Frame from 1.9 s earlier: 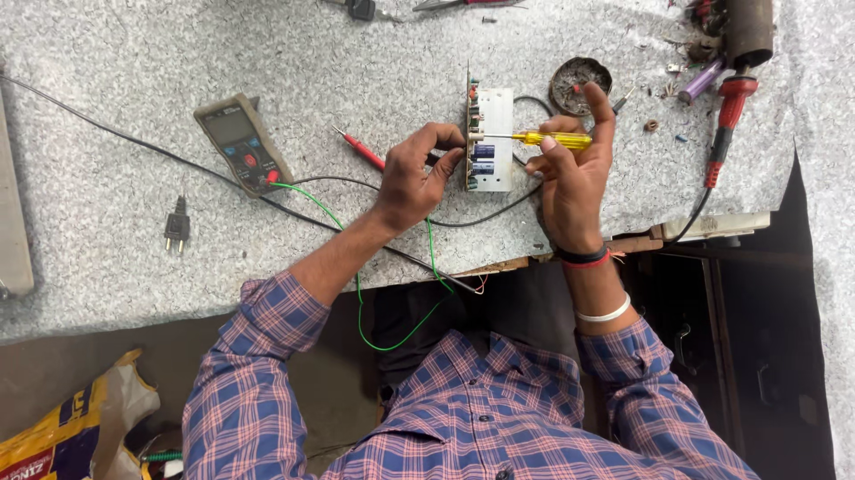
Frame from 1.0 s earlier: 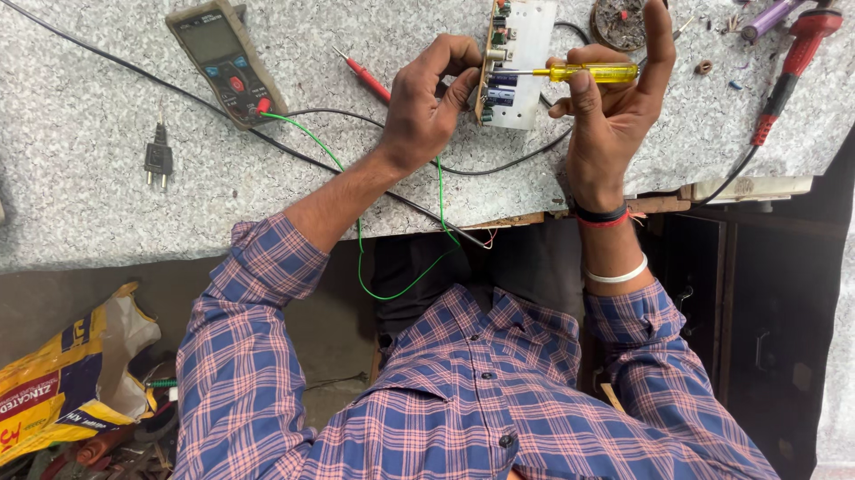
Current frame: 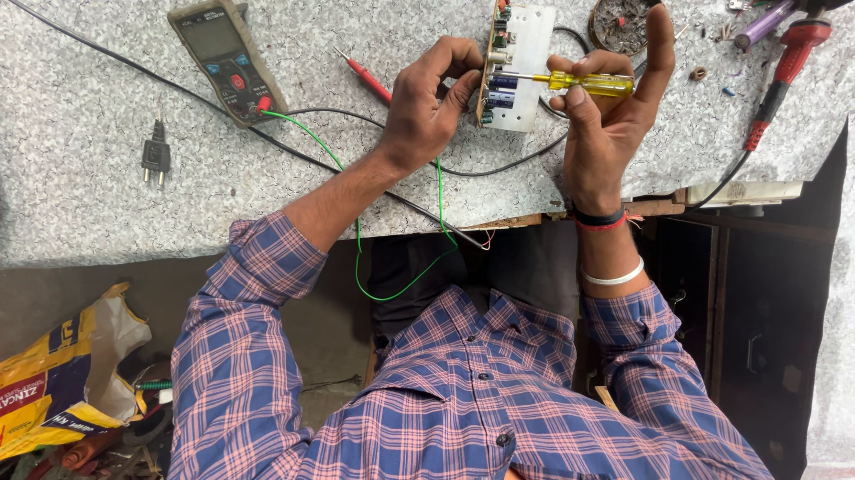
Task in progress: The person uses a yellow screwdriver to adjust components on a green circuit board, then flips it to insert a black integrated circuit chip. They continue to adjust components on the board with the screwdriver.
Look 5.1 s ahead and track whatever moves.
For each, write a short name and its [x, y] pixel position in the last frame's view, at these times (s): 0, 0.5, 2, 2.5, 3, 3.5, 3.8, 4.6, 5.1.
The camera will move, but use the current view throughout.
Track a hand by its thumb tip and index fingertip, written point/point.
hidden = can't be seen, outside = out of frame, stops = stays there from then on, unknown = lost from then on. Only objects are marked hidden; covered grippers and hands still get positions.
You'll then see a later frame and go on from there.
left hand: [484, 78]/[479, 68] [482, 78]/[477, 68] [478, 88]/[474, 78] [474, 87]/[473, 81] [472, 89]/[472, 83] [469, 87]/[464, 78] [471, 92]/[471, 84] [475, 86]/[477, 79] [482, 87]/[484, 81]
right hand: [565, 87]/[660, 19] [568, 88]/[655, 25] [559, 81]/outside [559, 89]/[648, 9] [556, 84]/[612, 10] [552, 77]/[613, 0] [551, 71]/outside [569, 78]/[625, 12] [568, 84]/[624, 16]

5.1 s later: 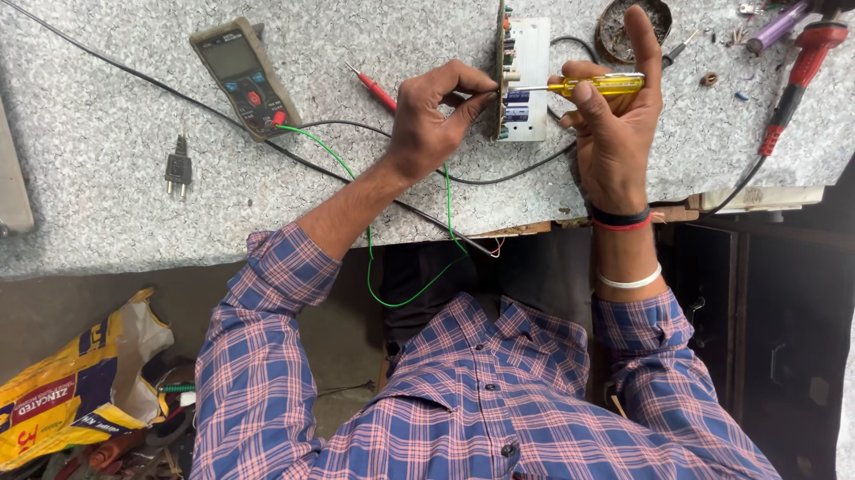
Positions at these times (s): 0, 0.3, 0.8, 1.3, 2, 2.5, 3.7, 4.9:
yellow screwdriver: [584, 87] [583, 88] [572, 93] [572, 94] [572, 92] [569, 91] [689, 6] [689, 6]
green circuit board with metal heat sink: [518, 79] [519, 78] [515, 73] [515, 72] [514, 76] [510, 71] [482, 76] [495, 119]
right hand: [577, 92]/[633, 23] [572, 95]/[633, 19] [572, 104]/[597, 90] [575, 104]/[588, 89] [561, 108]/[575, 86] [549, 98]/[553, 97] [505, 119]/[513, 89] [522, 91]/[523, 82]

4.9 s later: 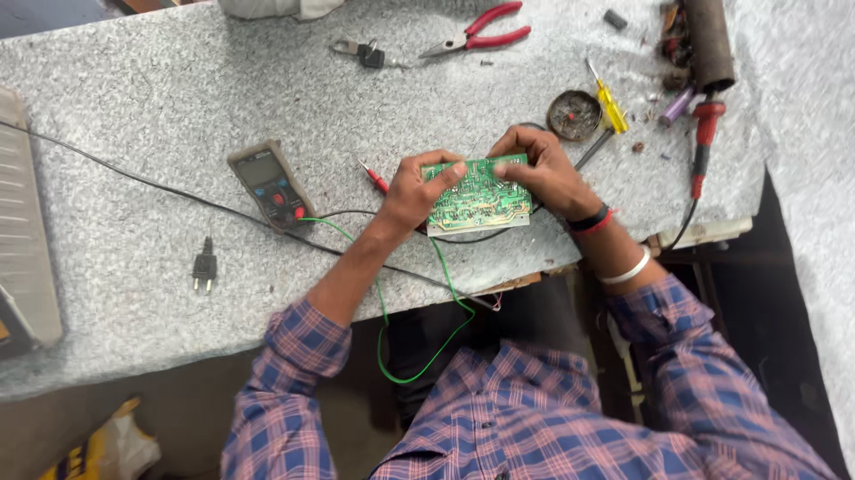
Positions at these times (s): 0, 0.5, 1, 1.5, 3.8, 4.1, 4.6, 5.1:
green circuit board with metal heat sink: [477, 195] [398, 189] [444, 155] [451, 166] [449, 134] [445, 133] [430, 128] [425, 129]
small metal screw: [486, 63] hidden hidden hidden hidden hidden hidden [472, 99]
left hand: [462, 169]/[470, 169] [373, 176]/[378, 169] [420, 134]/[425, 135] [425, 143]/[430, 141] [372, 112]/[429, 116] [367, 112]/[422, 113] [352, 110]/[395, 95] [350, 113]/[394, 101]
right hand: [496, 171]/[495, 164] [506, 152]/[499, 168] [500, 186]/[510, 195] [507, 166]/[500, 158] [509, 69]/[501, 76] [523, 74]/[516, 83] [490, 93]/[491, 95] [485, 103]/[482, 104]

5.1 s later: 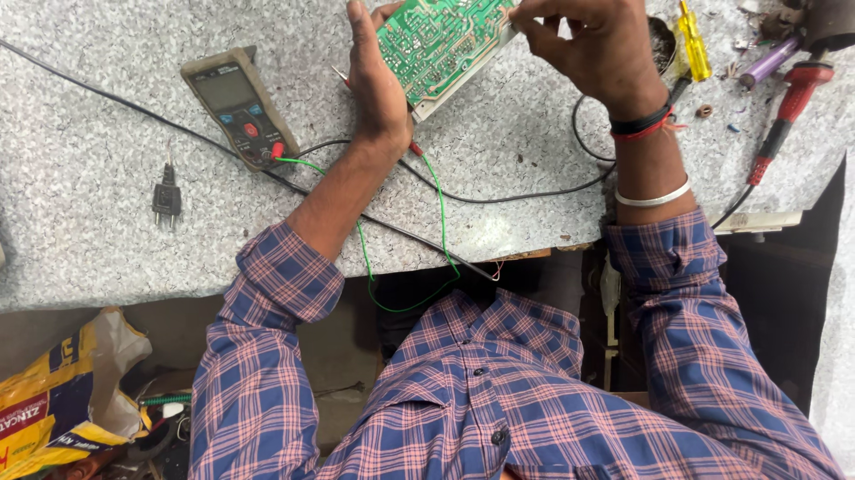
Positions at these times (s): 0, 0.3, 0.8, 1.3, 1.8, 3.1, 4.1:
green circuit board with metal heat sink: [444, 48] [438, 37] [439, 37] [438, 41] [429, 45] [430, 57] [431, 100]
small metal screw: [510, 15] [505, 18] [506, 32] [506, 32] hidden hidden hidden
left hand: [348, 14]/[407, 3] [347, 11]/[405, 8] [350, 1]/[409, 5] [348, 3]/[409, 7] [345, 1]/[404, 8] [342, 3]/[405, 24] [386, 38]/[401, 42]
right hand: [526, 23]/[522, 23] [521, 33]/[512, 24] [507, 45]/[515, 31] [505, 50]/[515, 32] [501, 60]/[512, 49] [484, 68]/[531, 70] [477, 98]/[505, 99]

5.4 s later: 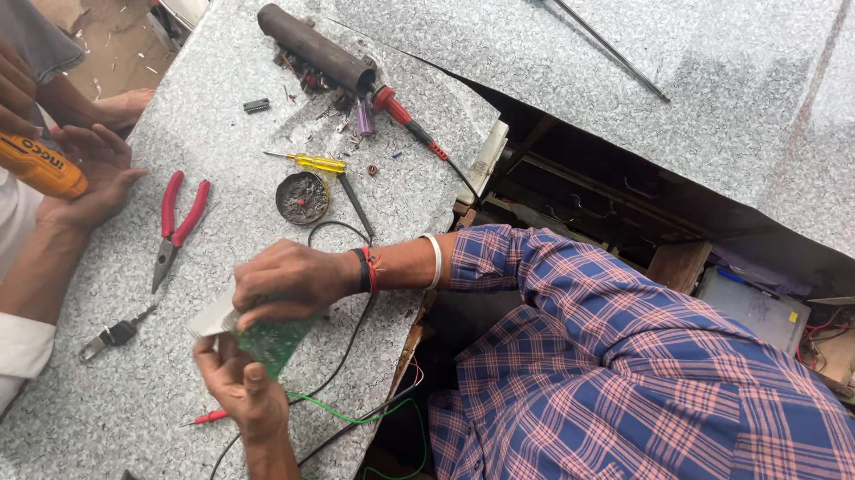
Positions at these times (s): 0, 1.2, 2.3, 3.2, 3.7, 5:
green circuit board with metal heat sink: [261, 333] [280, 277] [288, 318] [289, 316] [281, 318] [296, 300]
left hand: [249, 375]/[214, 328] [302, 336]/[240, 311] [256, 322]/[254, 329] [256, 317]/[257, 318] [241, 320]/[246, 320] [276, 314]/[278, 322]
right hand: [249, 331]/[249, 311] [236, 304]/[225, 297] [254, 325]/[235, 320] [258, 327]/[243, 322] [253, 301]/[236, 301] [249, 291]/[233, 289]

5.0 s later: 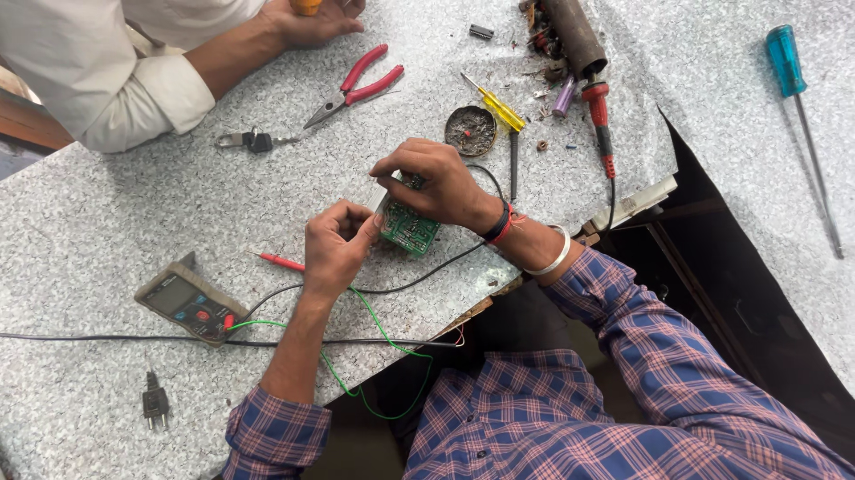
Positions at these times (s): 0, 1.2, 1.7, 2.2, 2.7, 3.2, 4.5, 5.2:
green circuit board with metal heat sink: [407, 217] [418, 242] [418, 229] [405, 215] [412, 223] [411, 227] [412, 220] [410, 228]
left hand: [379, 218]/[375, 225] [399, 221]/[389, 195] [416, 221]/[394, 178] [410, 209]/[375, 170] [411, 214]/[375, 169] [408, 213]/[376, 171] [413, 215]/[350, 159] [404, 212]/[372, 174]
right hand: [384, 184]/[376, 174] [386, 185]/[377, 175] [402, 148]/[396, 142] [397, 171]/[394, 171] [389, 182]/[381, 175] [389, 182]/[381, 175] [392, 177]/[388, 169] [377, 187]/[380, 179]

